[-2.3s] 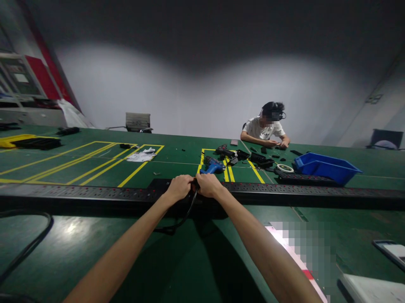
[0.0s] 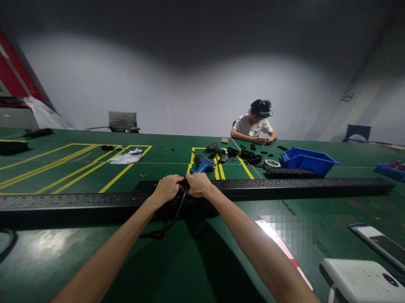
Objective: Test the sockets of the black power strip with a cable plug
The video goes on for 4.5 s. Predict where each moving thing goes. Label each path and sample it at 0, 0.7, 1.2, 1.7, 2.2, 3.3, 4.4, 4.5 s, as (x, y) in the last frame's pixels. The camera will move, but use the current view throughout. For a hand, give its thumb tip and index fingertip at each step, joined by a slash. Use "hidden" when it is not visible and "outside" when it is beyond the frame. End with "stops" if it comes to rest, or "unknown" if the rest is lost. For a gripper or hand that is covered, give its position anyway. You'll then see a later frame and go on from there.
right hand: (183, 188)/(189, 180) (186, 186)/(189, 181) (190, 185)/(185, 170) (183, 178)/(189, 180) (191, 180)/(188, 180) (184, 185)/(188, 182) (191, 186)/(186, 179) (190, 187)/(187, 180)

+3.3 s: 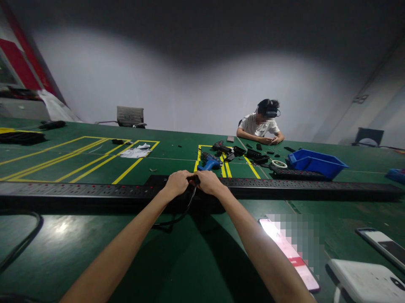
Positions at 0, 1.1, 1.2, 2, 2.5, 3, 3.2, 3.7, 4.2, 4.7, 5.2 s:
right hand: (194, 181)/(198, 178) (201, 182)/(196, 176) (200, 184)/(197, 176) (196, 181)/(198, 178) (197, 172)/(199, 178) (197, 175)/(198, 178) (200, 181)/(197, 177) (192, 182)/(197, 178) (195, 179)/(198, 179) (200, 174)/(198, 177) (198, 177)/(197, 177)

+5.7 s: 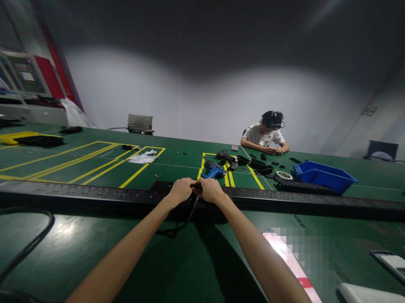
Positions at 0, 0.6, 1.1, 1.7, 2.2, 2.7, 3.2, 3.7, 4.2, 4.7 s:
right hand: (196, 189)/(202, 184) (198, 188)/(203, 185) (200, 181)/(202, 184) (204, 188)/(201, 185) (194, 187)/(202, 185) (200, 189)/(202, 184) (203, 180)/(203, 185) (200, 180)/(203, 185) (197, 191)/(202, 185) (199, 187)/(202, 183)

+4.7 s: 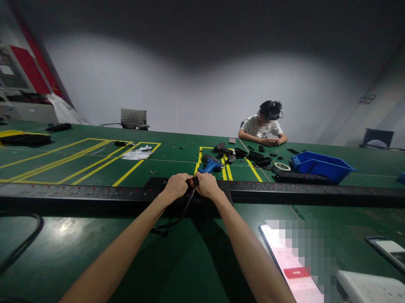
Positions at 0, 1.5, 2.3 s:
black cable with plug: (192, 193) (194, 192) (202, 193)
right hand: (195, 182)/(198, 179) (194, 181)/(198, 179) (204, 191)/(203, 178)

